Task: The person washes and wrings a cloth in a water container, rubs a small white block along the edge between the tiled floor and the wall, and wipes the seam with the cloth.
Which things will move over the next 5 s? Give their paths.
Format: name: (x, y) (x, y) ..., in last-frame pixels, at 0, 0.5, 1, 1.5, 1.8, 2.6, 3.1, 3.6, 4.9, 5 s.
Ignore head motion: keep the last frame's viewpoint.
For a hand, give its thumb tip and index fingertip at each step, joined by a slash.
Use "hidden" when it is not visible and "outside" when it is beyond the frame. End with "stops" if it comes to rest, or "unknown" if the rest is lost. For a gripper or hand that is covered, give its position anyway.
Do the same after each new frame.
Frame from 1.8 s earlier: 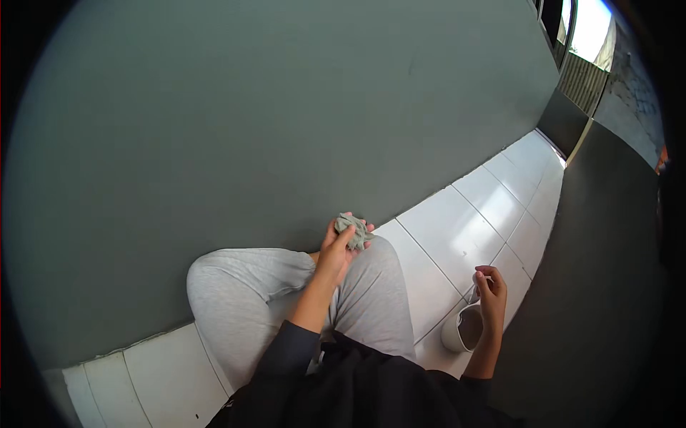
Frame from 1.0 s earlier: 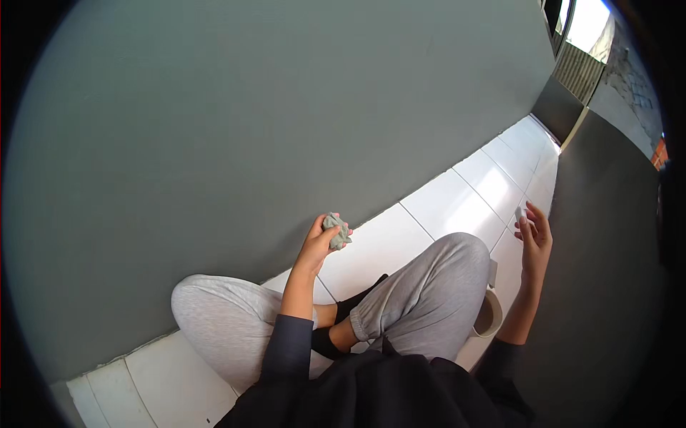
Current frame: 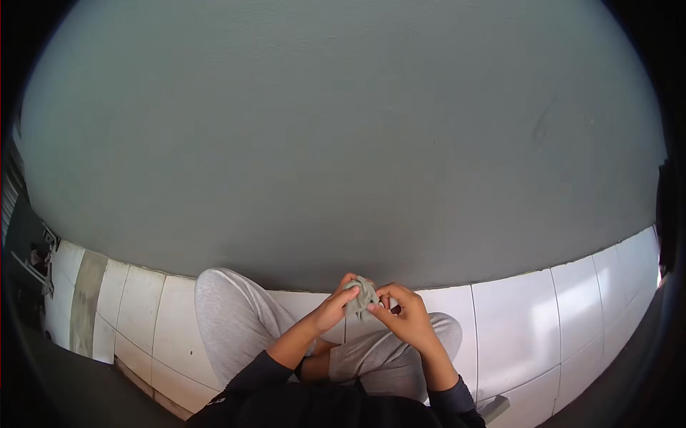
grey-green cloth: (362, 296) (306, 309) (259, 285) (250, 281) (279, 303) (307, 319) (312, 311) (297, 298) (301, 310) (301, 311)
small white block: (398, 305) (335, 295) (283, 283) (303, 296) hidden hidden hidden hidden hidden hidden
left hand: (356, 285)/(362, 284) (310, 317)/(309, 300) (242, 278)/(245, 274) (254, 271)/(256, 274) (281, 302)/(283, 291) (270, 285)/(292, 287) (278, 298)/(284, 302) (261, 293)/(260, 288) (299, 313)/(295, 305) (294, 315)/(293, 308)
right hand: (371, 305)/(377, 298) (308, 301)/(316, 309) (278, 288)/(283, 284) (279, 296)/(302, 290) (281, 317)/(290, 310) (372, 309)/(348, 303) (341, 320)/(348, 316) (348, 313)/(355, 316) (297, 321)/(302, 309) (303, 323)/(311, 309)

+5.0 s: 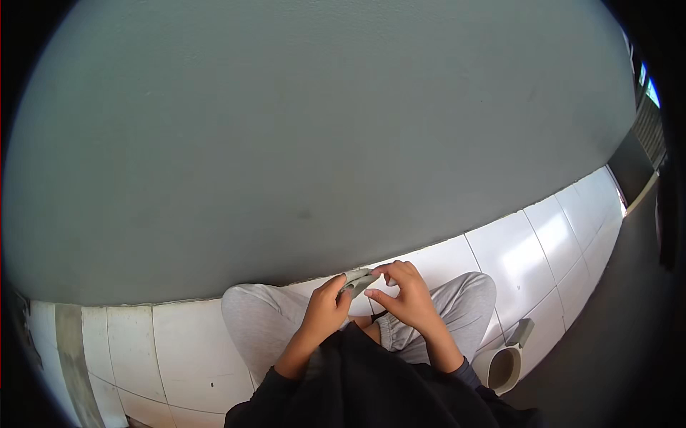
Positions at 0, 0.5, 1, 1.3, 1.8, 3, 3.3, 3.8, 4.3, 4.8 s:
grey-green cloth: (359, 282) (369, 283) (370, 309) (381, 316) (342, 291) (413, 282) (460, 266) (549, 285) (483, 266) (447, 267)
small white block: hidden hidden hidden hidden (478, 247) (476, 247) (539, 294) hidden hidden hidden
white water dipper with handle: (499, 367) (499, 367) (499, 367) (499, 367) (499, 367) (499, 367) (499, 367) (499, 367) (505, 361) (506, 310)
left hand: (349, 291)/(346, 284) (335, 288)/(322, 256) (373, 315)/(363, 308) (374, 312)/(370, 301) (336, 281)/(334, 251) (405, 286)/(415, 282) (452, 276)/(464, 268) (538, 290)/(550, 280) (473, 273)/(485, 258) (437, 262)/(450, 259)
right hand: (369, 292)/(373, 275) (388, 291)/(394, 284) (387, 311)/(384, 303) (404, 315)/(404, 296) (471, 254)/(483, 237) (476, 255)/(477, 247) (542, 298)/(540, 296) (501, 355)/(503, 354) (502, 341)/(501, 344) (503, 290)/(501, 292)

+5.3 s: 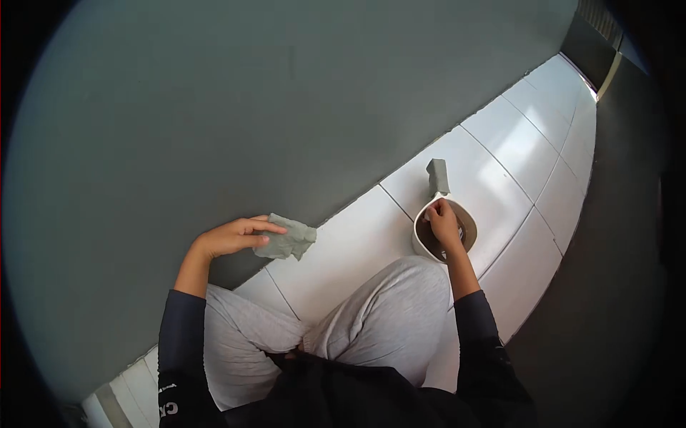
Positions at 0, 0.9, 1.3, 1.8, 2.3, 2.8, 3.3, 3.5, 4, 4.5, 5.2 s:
grey-green cloth: (285, 238) (268, 229) (238, 265) (231, 268) (236, 269) (231, 273) (235, 273) (237, 272) (239, 275) (240, 273) (244, 272)
small white block: hidden hidden (319, 212) (266, 263) (260, 265) (261, 261) (253, 268) (254, 266) (262, 260) (253, 266) (258, 263)
left hand: (270, 241)/(287, 232) (261, 236)/(275, 232) (233, 269)/(241, 263) (234, 280)/(237, 280) (238, 279)/(241, 278) (237, 278)/(235, 280) (236, 282)/(237, 277) (237, 280)/(238, 276) (238, 283)/(239, 277) (239, 282)/(241, 276) (243, 282)/(245, 275)
right hand: (429, 208)/(430, 210) (442, 215)/(443, 209) (320, 218)/(321, 209) (270, 267)/(272, 259) (263, 269)/(262, 263) (262, 264)/(262, 259) (256, 271)/(256, 266) (255, 268)/(256, 263) stops

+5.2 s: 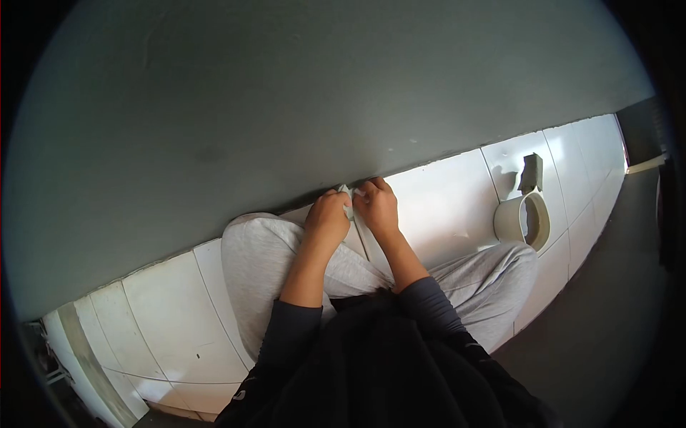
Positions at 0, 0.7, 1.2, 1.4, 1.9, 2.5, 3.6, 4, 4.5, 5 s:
grey-green cloth: (346, 200) (345, 202) (344, 203) (344, 201) (348, 202) (355, 202) (362, 208) (364, 208) (357, 210) (354, 206)
small white block: (359, 193) (363, 191) (386, 186) (359, 198) (401, 183) (397, 183) (389, 184) (384, 186) (407, 178) (385, 185)
left hand: (341, 212)/(346, 205) (336, 212)/(342, 205) (336, 212)/(341, 205) (337, 211)/(343, 204) (342, 211)/(347, 204) (347, 211)/(353, 204) (355, 215)/(364, 209) (356, 216)/(363, 210) (348, 217)/(356, 211) (346, 213)/(353, 208)
right hand: (359, 198)/(361, 190) (364, 196)/(367, 187) (382, 187)/(385, 179) (358, 198)/(358, 189) (395, 184)/(399, 176) (392, 183)/(395, 175) (385, 184)/(389, 177) (379, 187)/(383, 179) (401, 180)/(404, 173) (380, 187)/(385, 182)

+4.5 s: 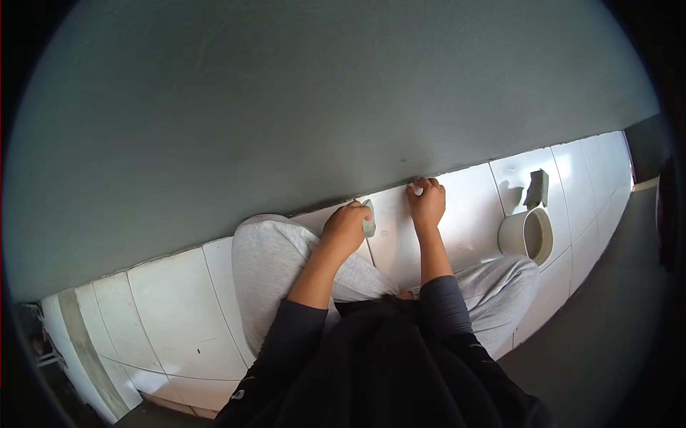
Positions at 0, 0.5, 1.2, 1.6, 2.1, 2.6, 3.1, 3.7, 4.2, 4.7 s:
grey-green cloth: (368, 218) (364, 214) (351, 211) (352, 217) (352, 220) (351, 219) (369, 217) (407, 237) stops
small white block: (417, 189) (395, 196) (384, 199) (385, 198) (380, 201) (385, 198) (404, 191) (433, 184) (410, 192) (416, 186)
left hand: (358, 224)/(367, 219) (356, 220)/(363, 215) (348, 225)/(346, 218) (346, 225)/(347, 220) (343, 225)/(344, 220) (345, 225)/(344, 220) (359, 216)/(364, 214) (403, 227)/(409, 226) stops
right hand: (411, 191)/(415, 185) (390, 197)/(395, 192) (383, 199)/(388, 192) (383, 199)/(388, 192) (376, 202)/(380, 196) (381, 199)/(384, 191) (398, 196)/(404, 193) (434, 188)/(434, 181) (411, 198)/(412, 189) (417, 192)/(420, 188)

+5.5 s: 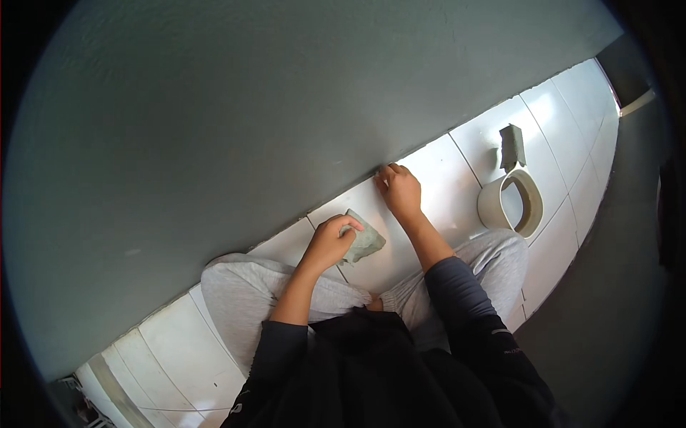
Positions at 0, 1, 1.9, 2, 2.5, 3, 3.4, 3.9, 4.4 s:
grey-green cloth: (363, 239) (361, 238) (360, 238) (361, 237) (355, 244) stops
small white block: (379, 177) (386, 174) (386, 174) (382, 176) (352, 195) (362, 186) (366, 185) stops
left hand: (351, 232)/(360, 229) (350, 232)/(358, 228) (351, 231)/(357, 227) (352, 230)/(359, 227) (347, 231)/(351, 231) stops
right hand: (380, 179)/(384, 177) (384, 173)/(390, 175) (384, 173)/(390, 173) (380, 176)/(386, 175) (351, 195)/(357, 192) (360, 187)/(367, 185) (362, 182)/(369, 183) (361, 187)/(367, 184) (367, 187)/(372, 184)

